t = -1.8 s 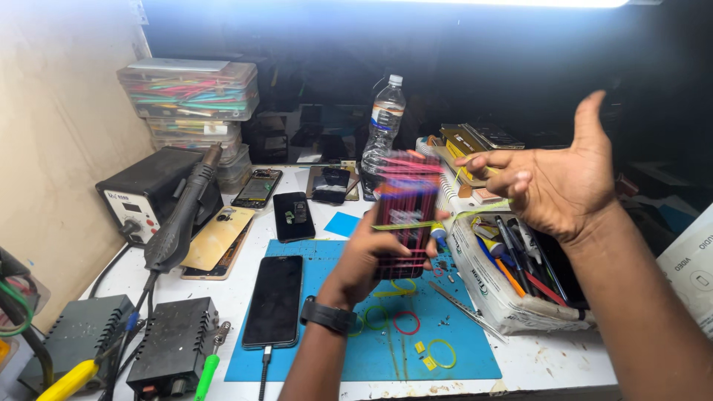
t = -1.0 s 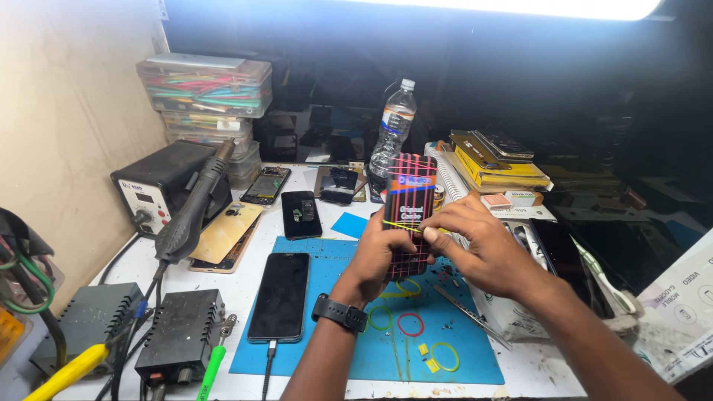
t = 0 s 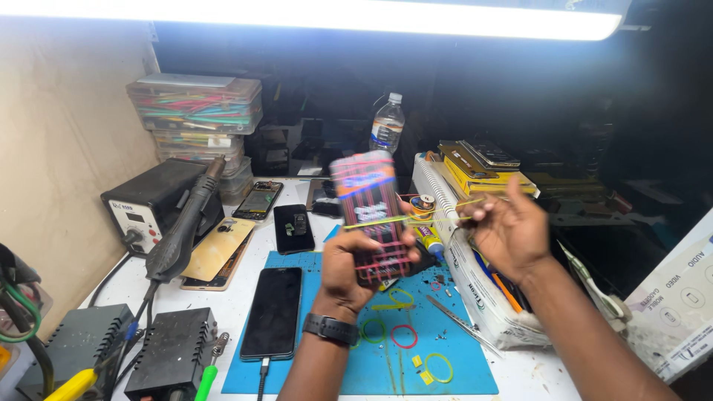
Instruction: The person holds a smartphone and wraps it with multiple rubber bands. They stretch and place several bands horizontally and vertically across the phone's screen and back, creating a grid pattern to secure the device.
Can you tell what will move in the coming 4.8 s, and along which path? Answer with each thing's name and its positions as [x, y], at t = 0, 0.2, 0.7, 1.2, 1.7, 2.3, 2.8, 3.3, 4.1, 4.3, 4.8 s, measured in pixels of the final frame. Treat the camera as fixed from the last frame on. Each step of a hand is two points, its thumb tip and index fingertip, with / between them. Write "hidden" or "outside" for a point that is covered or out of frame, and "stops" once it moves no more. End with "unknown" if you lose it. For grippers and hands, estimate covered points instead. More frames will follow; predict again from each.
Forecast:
smartphone with printed screen film and pink rubber bands: [372, 216] [405, 222] [455, 245] [411, 233] [375, 227] [382, 229] [395, 242] [424, 238] [417, 242] [418, 240] [413, 246]
yellow rubber band: [410, 217] [423, 229] [437, 267] [410, 234] [375, 223] [382, 225] [404, 232] [424, 238] [417, 241] [418, 240] [414, 248]
left hand: [374, 244]/[401, 201] [402, 262]/[425, 206] [427, 274]/[418, 226] [409, 260]/[431, 233] [341, 201]/[395, 211] [358, 202]/[400, 215] [377, 209]/[416, 224] [393, 224]/[408, 233] [387, 228]/[398, 246] [387, 223]/[400, 240] [402, 213]/[433, 251]
right hand: [512, 175]/[482, 205] [570, 167]/[477, 185] [475, 279]/[459, 264] [432, 236]/[429, 229] [414, 216]/[410, 211] [410, 232]/[404, 228] [429, 219]/[413, 220] [453, 208]/[438, 212] [440, 212]/[427, 212] [442, 212]/[429, 211] [436, 214]/[416, 223]

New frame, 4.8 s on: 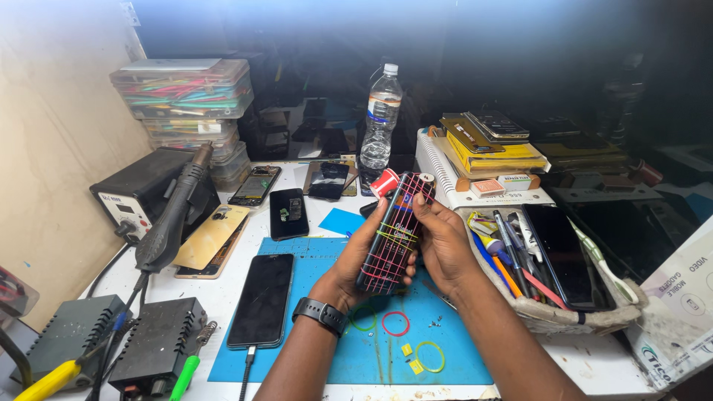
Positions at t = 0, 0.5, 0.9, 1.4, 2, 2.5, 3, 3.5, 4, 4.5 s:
smartphone with printed screen film and pink rubber bands: [396, 233] [358, 221] [357, 220] [353, 217] [355, 215] [342, 225] [354, 231] [358, 233] [356, 235] [362, 237]
yellow rubber band: [397, 235] [362, 217] [366, 219] [351, 223] [357, 225] [342, 223] [354, 228] [358, 230] [356, 231] [362, 237]
left hand: [380, 198]/[418, 237] [356, 193]/[374, 204] [365, 195]/[364, 206] [367, 197]/[352, 206] [364, 197]/[356, 209] [315, 200]/[348, 196] [308, 191]/[375, 194] [311, 191]/[373, 193] [307, 193]/[369, 193] [317, 188]/[380, 193]
right hand: [420, 198]/[401, 208] [373, 238]/[378, 220] [368, 244]/[379, 221] [368, 245]/[378, 226] [368, 245]/[379, 231] [393, 221]/[395, 218] [403, 214]/[401, 214] [393, 223]/[383, 222] [388, 228]/[382, 228] [377, 254]/[390, 198]

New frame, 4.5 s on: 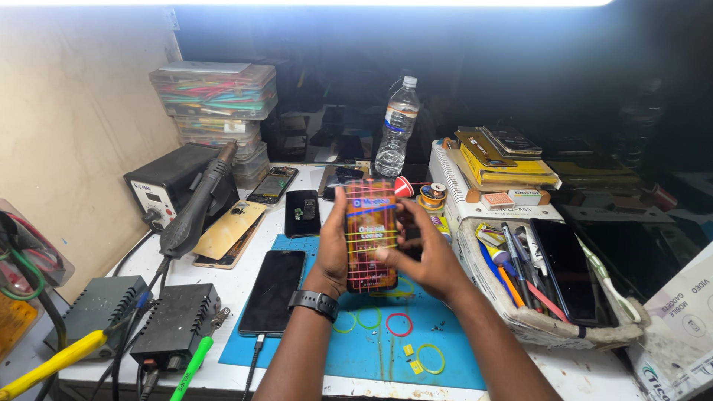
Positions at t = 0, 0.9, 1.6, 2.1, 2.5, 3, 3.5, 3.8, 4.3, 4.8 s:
smartphone with printed screen film and pink rubber bands: [371, 236] [379, 243] [382, 248] [381, 249] [380, 248] [380, 248] [381, 247] [381, 246] [360, 230] [375, 239]
yellow rubber band: [371, 236] [379, 244] [382, 249] [381, 250] [380, 249] [380, 249] [381, 248] [381, 247] [360, 230] [375, 239]
left hand: [332, 187]/[391, 196] [351, 192]/[407, 212] [356, 197]/[411, 221] [355, 193]/[411, 224] [353, 192]/[408, 222] [354, 194]/[409, 222] [354, 195]/[410, 222] [352, 192]/[413, 227] [316, 192]/[383, 203] [344, 192]/[398, 209]
right hand: [383, 253]/[399, 202] [417, 215]/[407, 206] [421, 213]/[414, 200] [421, 215]/[414, 202] [418, 218]/[413, 202] [418, 218]/[414, 204] [417, 218]/[414, 202] [416, 220]/[411, 201] [384, 279]/[386, 208] [387, 245]/[404, 185]

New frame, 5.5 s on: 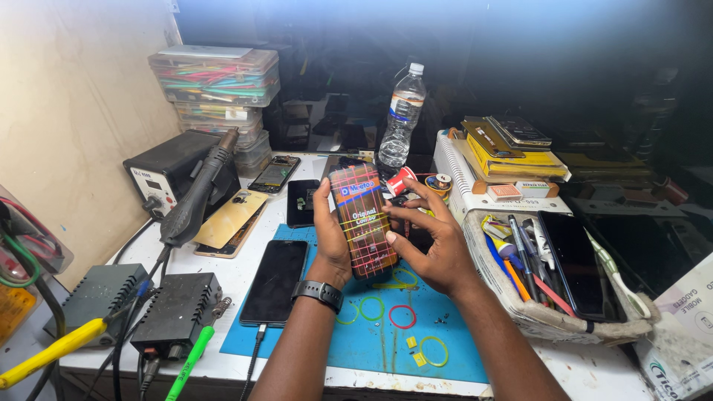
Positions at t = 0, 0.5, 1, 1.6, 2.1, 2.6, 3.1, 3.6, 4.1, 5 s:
smartphone with printed screen film and pink rubber bands: [363, 221] [378, 229] [374, 228] [383, 231] [387, 231] [388, 232] [387, 232] [376, 229] [380, 230] [371, 224]
yellow rubber band: [363, 222] [378, 231] [374, 229] [381, 231] [385, 231] [384, 233] [384, 233] [376, 229] [380, 230] [371, 224]
left hand: [322, 182]/[382, 187] [345, 182]/[404, 203] [338, 182]/[397, 195] [349, 183]/[404, 199] [352, 185]/[406, 197] [352, 185]/[407, 196] [353, 185]/[403, 193] [340, 182]/[400, 207] [348, 184]/[403, 197] [331, 181]/[389, 195]
right hand: [389, 240]/[388, 206] [376, 250]/[406, 186] [398, 240]/[399, 197] [381, 229]/[399, 196] [394, 217]/[403, 196] [393, 221]/[402, 197] [391, 222]/[402, 197] [377, 269]/[393, 191] [404, 217]/[401, 197] [410, 213]/[400, 200]

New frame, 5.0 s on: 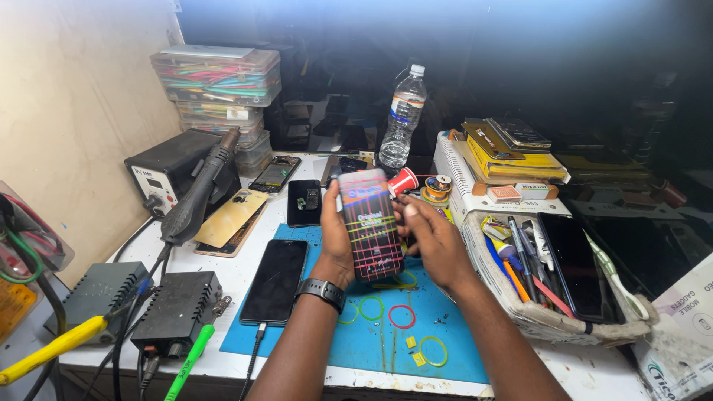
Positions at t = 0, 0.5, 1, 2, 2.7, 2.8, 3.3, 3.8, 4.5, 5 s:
smartphone with printed screen film and pink rubber bands: [371, 225] [359, 216] [361, 212] [341, 210] [369, 188] [365, 198] [280, 191] [352, 156] [347, 172] [347, 172]
yellow rubber band: [371, 225] [362, 214] [356, 212] [342, 208] [372, 191] [364, 192] [281, 193] hidden hidden hidden
left hand: [331, 181]/[389, 196] [341, 183]/[334, 198] [362, 185]/[345, 196] [325, 186]/[350, 191] [383, 199]/[381, 197] [375, 195]/[371, 194] [307, 178]/[273, 191] [369, 174]/[338, 161] [344, 133]/[321, 140] [369, 360]/[334, 335]
right hand: [410, 214]/[400, 201] [375, 250]/[377, 220] [374, 253]/[375, 220] [384, 230]/[383, 215] [394, 230]/[389, 211] [403, 222]/[399, 206] [430, 198]/[431, 198] [408, 205]/[412, 206] [413, 208]/[418, 209] [421, 214]/[425, 215]

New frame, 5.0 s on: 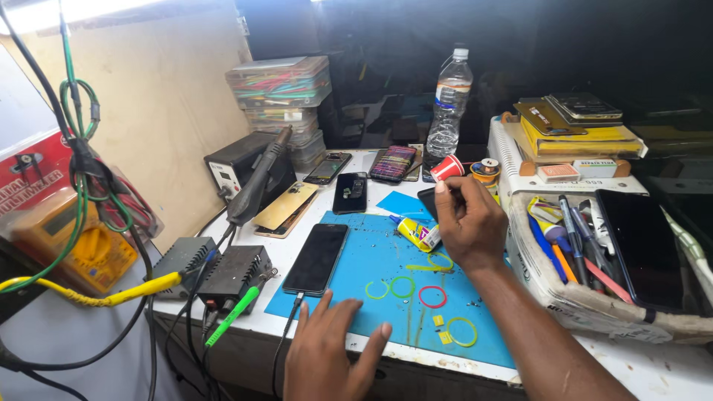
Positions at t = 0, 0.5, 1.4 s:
left hand: [385, 322]/[355, 298] [417, 201]/[396, 194] [411, 193]/[394, 205]
right hand: [440, 186]/[446, 188] [434, 188]/[440, 189] [566, 278]/[623, 255]

